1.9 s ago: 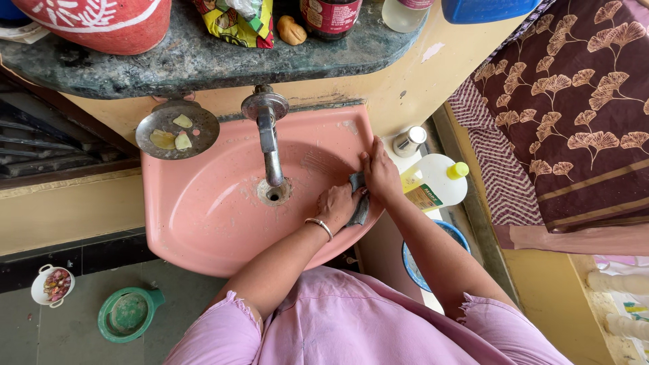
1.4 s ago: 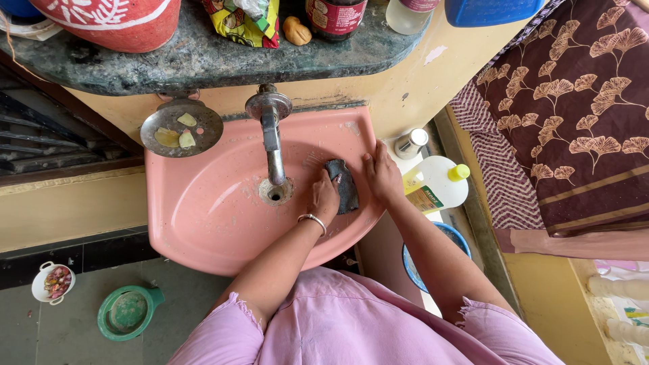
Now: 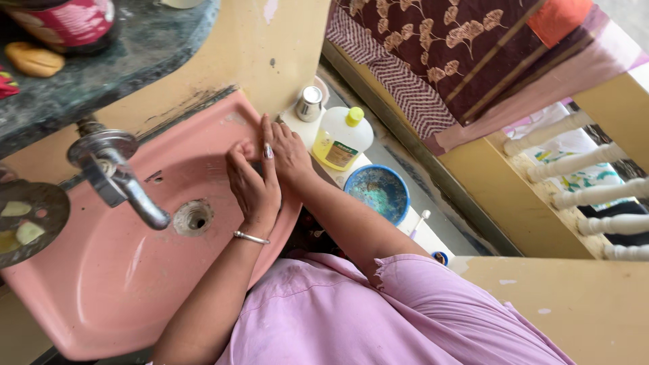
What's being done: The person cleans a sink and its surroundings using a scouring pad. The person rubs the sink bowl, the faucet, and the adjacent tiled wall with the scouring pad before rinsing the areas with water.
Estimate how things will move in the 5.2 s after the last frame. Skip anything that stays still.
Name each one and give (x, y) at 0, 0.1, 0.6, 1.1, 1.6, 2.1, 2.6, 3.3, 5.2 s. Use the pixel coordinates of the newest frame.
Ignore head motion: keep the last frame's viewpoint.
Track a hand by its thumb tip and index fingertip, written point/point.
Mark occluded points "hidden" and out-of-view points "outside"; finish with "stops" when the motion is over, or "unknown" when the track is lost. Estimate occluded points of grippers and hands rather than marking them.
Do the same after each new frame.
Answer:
grey scouring pad: (256, 185) (256, 185) (256, 185) (261, 197) (282, 201) (272, 198) (290, 192) (269, 198) (246, 196)
left hand: (268, 150)/(248, 143) (281, 113)/(251, 104) (406, 164)/(404, 157) (258, 188)/(241, 194) (277, 187)/(268, 188) (272, 186)/(266, 181) (287, 181)/(279, 178) (268, 186)/(258, 184) (244, 185)/(236, 182)
right hand: (265, 149)/(269, 114) (263, 153)/(268, 122) (282, 175)/(282, 146) (272, 153)/(273, 126) (249, 152)/(258, 123) (262, 144)/(268, 122) (283, 141)/(291, 124) (409, 319)/(407, 320) (283, 83)/(288, 39)

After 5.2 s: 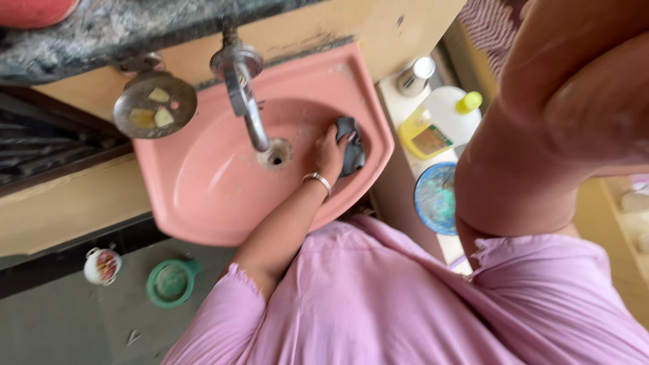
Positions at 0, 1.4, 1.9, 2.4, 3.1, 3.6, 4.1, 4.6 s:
grey scouring pad: (350, 146) (371, 147) (372, 157) (374, 151) (375, 144) (373, 149) (370, 148) (376, 153)
left hand: (348, 135)/(341, 131) (366, 136)/(360, 130) (382, 102)/(364, 88) (417, 96)/(414, 78) (370, 139)/(363, 141) (375, 143)/(366, 149) (368, 142)/(359, 147) (382, 149)/(368, 157)
right hand: (526, 10)/outside (382, 99)/(387, 68) (386, 94)/(390, 62) (391, 95)/(396, 62) (393, 101)/(390, 66) (388, 103)/(387, 70) (384, 101)/(386, 69) (380, 100)/(383, 73)

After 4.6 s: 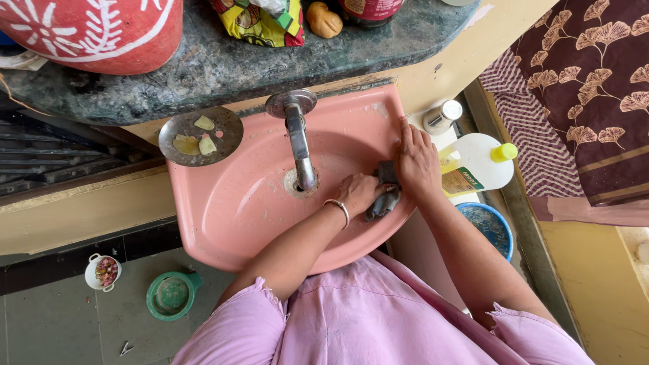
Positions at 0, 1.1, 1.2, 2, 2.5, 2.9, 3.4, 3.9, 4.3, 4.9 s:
grey scouring pad: (384, 191) (379, 167) (379, 164) (393, 147) (389, 140) (360, 115) (351, 124) (339, 136) (332, 144) (345, 144)
left hand: (390, 187)/(374, 192) (369, 159)/(360, 163) (376, 160)/(363, 161) (394, 142)/(380, 152) (386, 136)/(372, 154) (360, 138)/(355, 139) (280, 190)/(283, 185) (283, 172)/(290, 149) (280, 155)/(254, 124) (289, 163)/(300, 134)
right hand: (400, 143)/(406, 117) (401, 141)/(403, 117) (402, 140)/(405, 116) (408, 140)/(413, 120) (418, 143)/(423, 124) (365, 153)/(360, 122) (356, 148)/(353, 120) (336, 167)/(315, 141) (320, 172)/(303, 157) (340, 173)/(330, 162)

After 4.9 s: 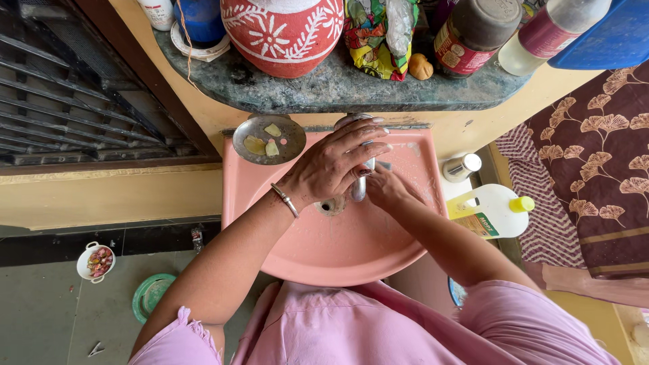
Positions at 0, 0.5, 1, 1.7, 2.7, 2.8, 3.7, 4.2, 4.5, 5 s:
grey scouring pad: (383, 166) hidden hidden hidden hidden hidden (343, 158) (349, 175) (308, 173) (334, 172)
chrome faucet lever handle: (369, 159) (370, 157) (373, 155) (383, 148) (387, 149) (384, 150) (370, 138) stops
left hand: (369, 169)/(385, 146) (373, 164)/(388, 146) (375, 164)/(385, 150) (384, 160)/(390, 135) (388, 160)/(391, 141) (389, 162)/(388, 147) (309, 193)/(313, 167) (305, 194)/(298, 185) (307, 200)/(301, 195) (301, 199)/(300, 197)
right hand: (373, 192)/(364, 180) (354, 183)/(346, 170) (352, 183)/(343, 166) (389, 146)/(376, 130) (389, 154)/(382, 135) (350, 159)/(347, 139) (358, 176)/(339, 161) (370, 184)/(353, 174) (324, 185)/(311, 176) (344, 183)/(335, 173)

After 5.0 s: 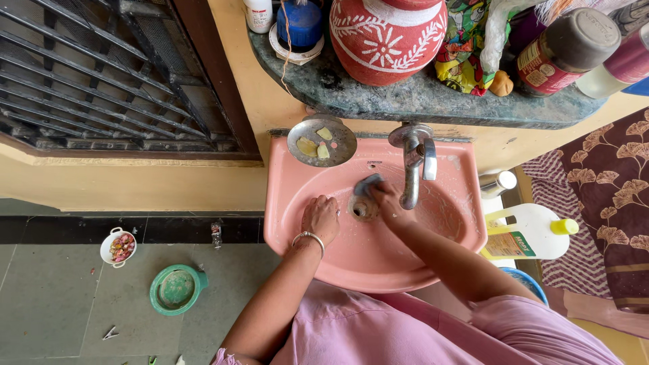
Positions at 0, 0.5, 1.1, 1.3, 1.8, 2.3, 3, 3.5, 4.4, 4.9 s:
grey scouring pad: (367, 186) (381, 188) (366, 182) (340, 188) (401, 211) (349, 245) (350, 242) (354, 230) (350, 219) (314, 168)
left hand: (336, 211)/(334, 208) (326, 215)/(331, 213) (322, 210)/(321, 202) (328, 209)/(326, 200) (342, 234)/(346, 225) (332, 220)/(333, 203) (349, 242)/(347, 219) (336, 230)/(336, 221) (345, 237)/(351, 211) (315, 182)/(316, 164)
right hand: (377, 198)/(368, 187) (389, 200)/(386, 198) (377, 198)/(365, 190) (350, 207)/(342, 200) (402, 232)/(398, 223) (349, 244)/(347, 237) (362, 229)/(360, 223) (375, 228)/(365, 224) (357, 235)/(353, 219) (330, 185)/(318, 175)

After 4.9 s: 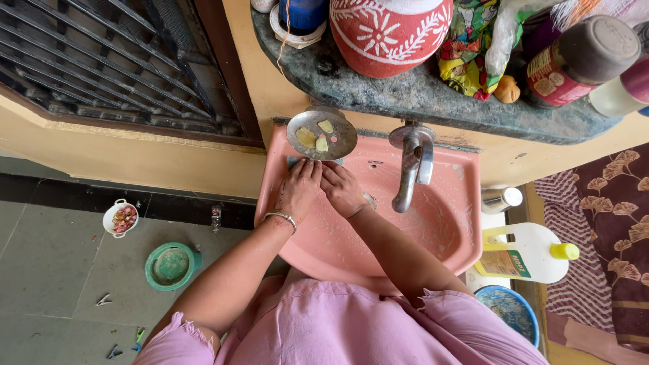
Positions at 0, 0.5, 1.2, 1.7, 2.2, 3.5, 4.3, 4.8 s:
grey scouring pad: (312, 162) (354, 152) hidden hidden (283, 144) (251, 187) (258, 163) (268, 141)
left hand: (312, 177)/(315, 159) (325, 172)/(325, 151) (338, 166)/(340, 152) (325, 171)/(326, 161) (304, 161)/(301, 146) (257, 215)/(260, 193) (272, 202)/(259, 172) (293, 175)/(271, 147)
right hand: (326, 182)/(315, 169) (338, 170)/(331, 162) (359, 164)/(351, 160) (343, 165)/(333, 156) (319, 158)/(311, 145) (270, 210)/(266, 198) (275, 187)/(272, 179) (279, 162)/(275, 150)

